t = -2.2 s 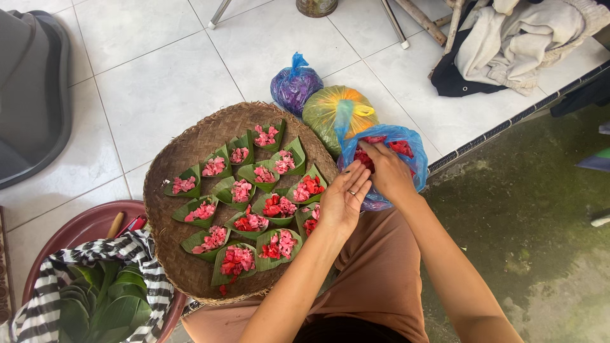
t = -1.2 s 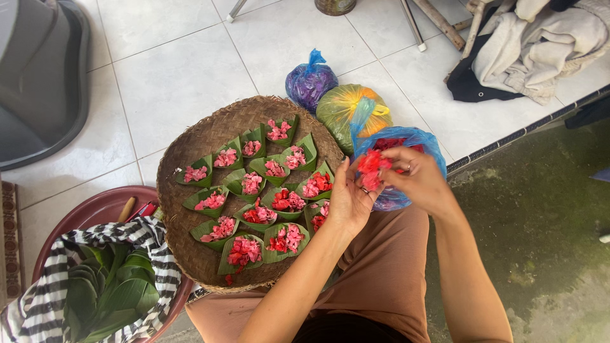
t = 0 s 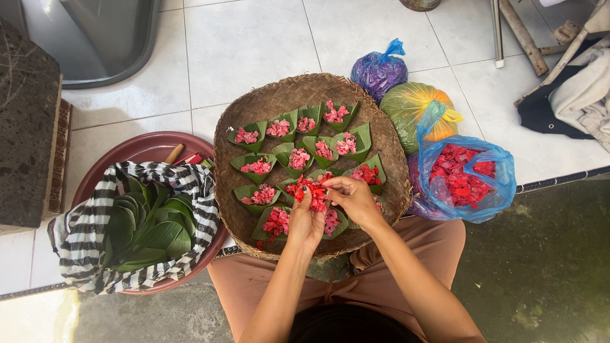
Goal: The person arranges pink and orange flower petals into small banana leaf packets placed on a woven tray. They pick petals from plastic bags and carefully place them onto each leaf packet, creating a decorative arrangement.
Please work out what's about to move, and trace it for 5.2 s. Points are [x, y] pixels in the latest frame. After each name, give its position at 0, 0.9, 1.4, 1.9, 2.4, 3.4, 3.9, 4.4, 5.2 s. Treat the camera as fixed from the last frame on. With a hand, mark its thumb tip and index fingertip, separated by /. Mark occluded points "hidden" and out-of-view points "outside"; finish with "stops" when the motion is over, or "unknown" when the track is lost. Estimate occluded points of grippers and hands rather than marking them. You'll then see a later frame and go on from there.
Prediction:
handful of red petals: [311, 193] [311, 188] [307, 189] [310, 189] [306, 189] [299, 191] stops
right hand: [328, 193]/[324, 185] [336, 178]/[331, 171] [360, 136]/[357, 130] [362, 140]/[358, 135] [314, 204]/[309, 175] [329, 151]/[328, 143] [314, 152]/[312, 144] [320, 140]/[313, 133] [311, 189]/[303, 180]

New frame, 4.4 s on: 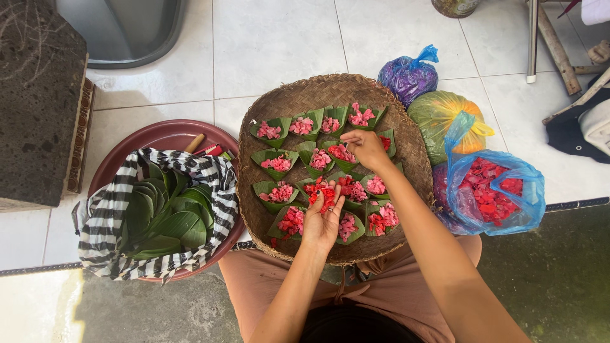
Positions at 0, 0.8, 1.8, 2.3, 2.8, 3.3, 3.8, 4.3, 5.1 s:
handful of red petals: [323, 194] [322, 196] [321, 200] [323, 203] [325, 206] [313, 210] hidden hidden [311, 210]
left hand: [318, 193]/[327, 184] [319, 196]/[327, 189] [321, 197]/[324, 185] [329, 200]/[330, 195] [322, 214]/[327, 187] [317, 218]/[318, 194] [310, 212]/[309, 212] [312, 212]/[311, 208] [313, 217]/[314, 197]
right hand: [347, 147]/[341, 139] [337, 196]/[329, 187] [316, 159]/[311, 154] [337, 198]/[313, 188] [329, 210]/[318, 202] [292, 185]/[283, 178] [266, 195]/[262, 190] [271, 193]/[266, 185] [282, 182]/[270, 179]

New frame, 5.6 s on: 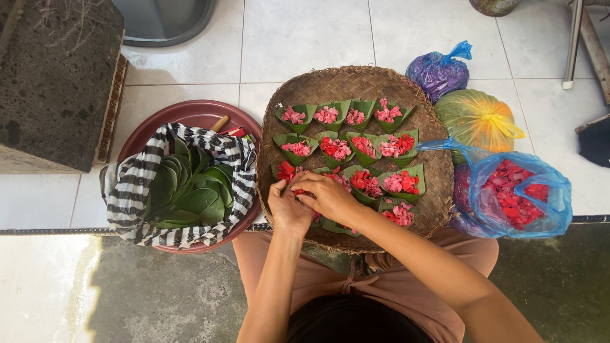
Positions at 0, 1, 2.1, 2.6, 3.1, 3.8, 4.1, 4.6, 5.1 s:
handful of red petals: hidden hidden hidden [538, 195] [431, 184] [349, 177] [341, 176] [322, 175] [302, 167]
left hand: [283, 183]/[301, 175] [269, 174]/[284, 164] [435, 184]/[438, 177] [443, 189]/[448, 181] [423, 175]/[426, 162] [338, 170]/[341, 166] [324, 171]/[326, 166] [312, 169]/[316, 164] [292, 163]/[295, 157]
right hand: [301, 199]/[294, 188] [326, 193]/[322, 199] [503, 210]/[498, 191] [545, 195]/[548, 179] [438, 187]/[437, 170] [362, 185]/[354, 168] [352, 176]/[347, 165] [335, 181]/[326, 169] [310, 106]/[303, 99]

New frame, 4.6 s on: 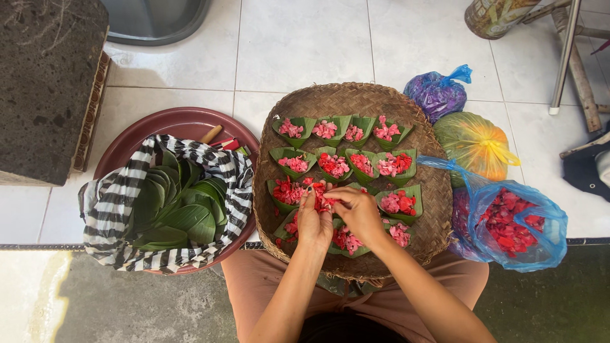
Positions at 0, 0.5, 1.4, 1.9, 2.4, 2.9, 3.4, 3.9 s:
handful of red petals: [320, 198] [300, 188] [302, 189] [317, 193] [320, 190] [319, 196] stops
left hand: [310, 191]/[314, 185] [289, 184]/[293, 177] [292, 185]/[298, 178] [303, 189]/[313, 178] [308, 184]/[318, 174] [309, 184]/[318, 173] [311, 184]/[316, 171] [312, 185]/[323, 173]
right hand: [334, 206]/[325, 194] [310, 126]/[303, 117] [308, 172]/[296, 159] [328, 192]/[322, 181] [338, 177]/[332, 171] [344, 128]/[340, 127] [346, 135]/[340, 128] [331, 168]/[326, 163]

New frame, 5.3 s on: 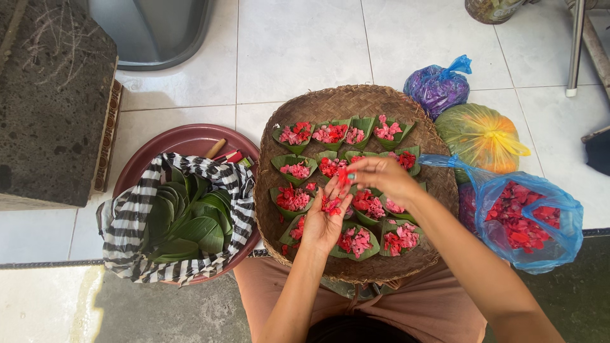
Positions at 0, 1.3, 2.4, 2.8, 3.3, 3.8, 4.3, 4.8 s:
handful of red petals: [332, 204] [342, 207] [345, 207] [288, 165] stops
left hand: [317, 188]/[336, 177] [331, 190]/[346, 180] [314, 199]/[344, 191] [279, 198]/[304, 184] [281, 197]/[304, 184] [284, 198]/[305, 185] [333, 192]/[359, 183] [453, 204]/[485, 206]
right hand: [354, 175]/[348, 169] [385, 115]/[382, 116] [351, 213]/[344, 202] [291, 165]/[285, 158] [289, 168]/[285, 163] [293, 158]/[287, 157] [452, 177]/[438, 170] [513, 226]/[528, 200]

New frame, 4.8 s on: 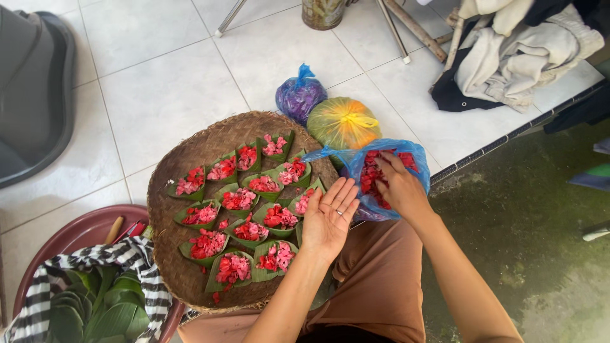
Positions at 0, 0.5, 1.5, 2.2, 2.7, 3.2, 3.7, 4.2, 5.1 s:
handful of red petals: hidden [398, 166] [276, 197] [236, 183] [236, 186] [240, 191] [237, 199] [187, 206] [192, 211]
left hand: [318, 188]/[344, 179] [354, 176]/[374, 171] [256, 196]/[274, 184] [218, 190]/[238, 176] [219, 193]/[238, 178] [221, 197]/[242, 182] [221, 206]/[240, 193] [166, 225]/[182, 209] [164, 222]/[181, 208]
right hand: [379, 185]/[379, 160] [395, 166]/[395, 154] [278, 200]/[271, 191] [289, 144]/[286, 143] [287, 139]/[285, 139] [288, 137]/[283, 136] [248, 201]/[237, 195] [199, 202]/[195, 199] [251, 177]/[246, 176]

